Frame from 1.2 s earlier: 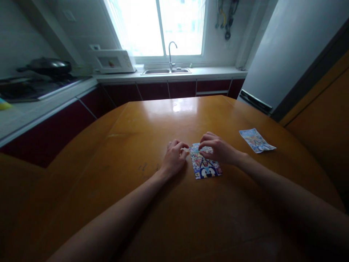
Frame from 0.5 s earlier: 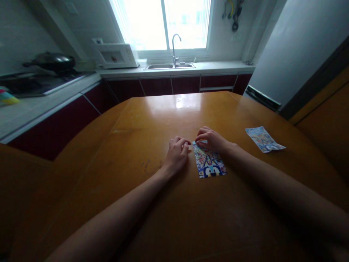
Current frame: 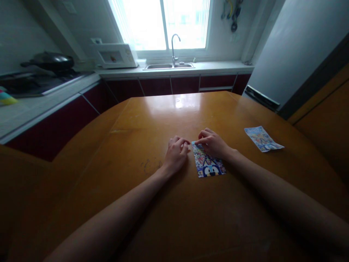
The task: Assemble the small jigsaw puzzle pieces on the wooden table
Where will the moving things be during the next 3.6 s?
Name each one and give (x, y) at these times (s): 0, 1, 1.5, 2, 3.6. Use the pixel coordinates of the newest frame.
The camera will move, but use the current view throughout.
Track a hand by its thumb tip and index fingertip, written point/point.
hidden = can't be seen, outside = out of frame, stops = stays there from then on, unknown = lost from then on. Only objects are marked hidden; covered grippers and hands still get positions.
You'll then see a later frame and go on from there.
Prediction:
small cartoon jigsaw puzzle: (208, 162) (208, 162) (208, 162) (213, 156) (271, 144)
puzzle reference picture sheet: (263, 138) (263, 138) (263, 138) (261, 134) (307, 137)
left hand: (185, 143)/(190, 145) (187, 144)/(190, 146) (192, 149)/(197, 144) (210, 165)/(213, 149) (194, 167)/(191, 150)
right hand: (202, 144)/(195, 146) (203, 144)/(195, 145) (220, 130)/(209, 124) (260, 139)/(252, 136) (212, 163)/(207, 155)

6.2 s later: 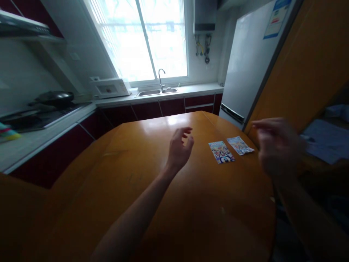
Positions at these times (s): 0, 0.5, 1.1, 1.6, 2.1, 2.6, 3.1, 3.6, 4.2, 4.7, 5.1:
small cartoon jigsaw puzzle: (221, 152) (211, 155) (152, 190) (152, 197) stops
puzzle reference picture sheet: (240, 146) (229, 147) (171, 165) (172, 160) stops
left hand: (189, 139)/(190, 132) (181, 161)/(184, 160) (143, 186)/(141, 173) (148, 191)/(147, 181) (147, 176)/(152, 176) (147, 174)/(151, 174) (149, 174)/(152, 172) (147, 174)/(154, 171) (150, 173)/(153, 170) (153, 175)/(153, 173) (152, 178)/(154, 176)
right hand: (247, 132)/(241, 127) (213, 155)/(214, 149) (157, 178)/(159, 169) (153, 184)/(151, 171) (159, 175)/(156, 178) (159, 172)/(159, 176) (159, 172)/(156, 174) (159, 172)/(156, 171) (156, 174)/(155, 173) (155, 172)/(153, 173) (160, 167)/(154, 165)

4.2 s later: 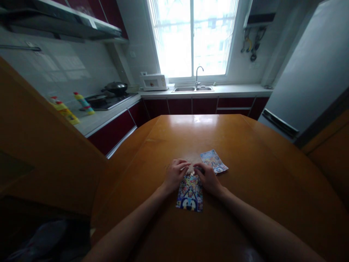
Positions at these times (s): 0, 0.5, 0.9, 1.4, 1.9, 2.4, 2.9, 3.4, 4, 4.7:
small cartoon jigsaw puzzle: (190, 193) (190, 193) (190, 193) (190, 193) (189, 193) (189, 193) (190, 197) (190, 198) (190, 200) (190, 200)
left hand: (189, 167)/(191, 165) (192, 170)/(191, 168) (190, 173)/(192, 171) (186, 168)/(187, 168) (186, 176)/(190, 174) (182, 167)/(184, 166) (192, 179)/(195, 178) (193, 177)/(194, 176) (192, 175)/(193, 175) (186, 167)/(188, 163)
right hand: (195, 170)/(193, 168) (195, 169)/(191, 168) (200, 165)/(194, 161) (199, 173)/(200, 174) (199, 180)/(198, 181) (200, 178)/(197, 180) (195, 178)/(192, 181) (195, 177)/(192, 177) (195, 174)/(193, 175) (200, 169)/(196, 168)

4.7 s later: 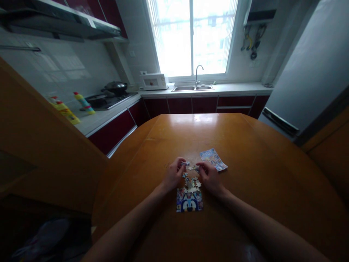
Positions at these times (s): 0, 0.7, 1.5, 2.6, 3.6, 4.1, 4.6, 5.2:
left hand: (186, 166)/(187, 162) (186, 166)/(190, 162) (187, 167)/(191, 165) (189, 169)/(192, 167) (185, 172)/(186, 174) (189, 176)/(191, 173) (185, 170)/(187, 169) (191, 183)/(191, 179)
right hand: (200, 168)/(196, 167) (198, 167)/(194, 168) (198, 166)/(195, 162) (200, 168)/(194, 166) (196, 174)/(194, 177) (196, 174)/(195, 177) (199, 174)/(196, 176) (201, 171)/(197, 171)

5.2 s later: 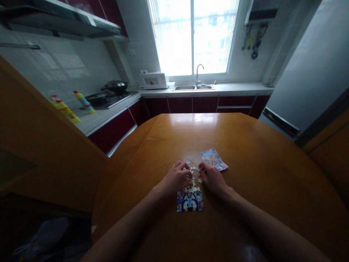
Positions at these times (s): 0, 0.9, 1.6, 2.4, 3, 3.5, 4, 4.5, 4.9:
left hand: (192, 183)/(191, 179) (192, 183)/(195, 177) (190, 186)/(189, 183) (193, 173)/(194, 174) (187, 169)/(190, 168) (180, 193)/(181, 194) (185, 178)/(187, 177) (182, 192)/(184, 192) (183, 184)/(186, 179)
right hand: (201, 171)/(198, 171) (201, 171)/(197, 171) (195, 181)/(195, 184) (194, 174)/(194, 174) (197, 169)/(196, 173) (196, 173)/(195, 177) (194, 176)/(193, 179) (194, 175)/(193, 180) (194, 180)/(190, 180)

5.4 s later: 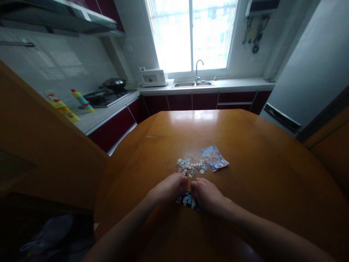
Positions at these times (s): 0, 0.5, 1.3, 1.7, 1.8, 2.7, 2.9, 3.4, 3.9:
small cartoon jigsaw puzzle: (189, 201) (193, 191) (197, 192) (196, 197) (196, 195) (196, 192) stops
left hand: (181, 191)/(184, 193) (185, 179)/(188, 181) (191, 185)/(194, 180) (189, 192)/(194, 192) (189, 190)/(193, 191) (189, 169)/(190, 168) (188, 170)/(191, 170) (182, 189)/(186, 189) (186, 174)/(192, 177)
right hand: (195, 193)/(194, 195) (197, 181)/(194, 184) (204, 183)/(201, 180) (206, 173)/(202, 176) (203, 171)/(199, 170) (198, 171)/(194, 172) (202, 168)/(196, 164) (197, 193)/(195, 187) (199, 193)/(194, 187)

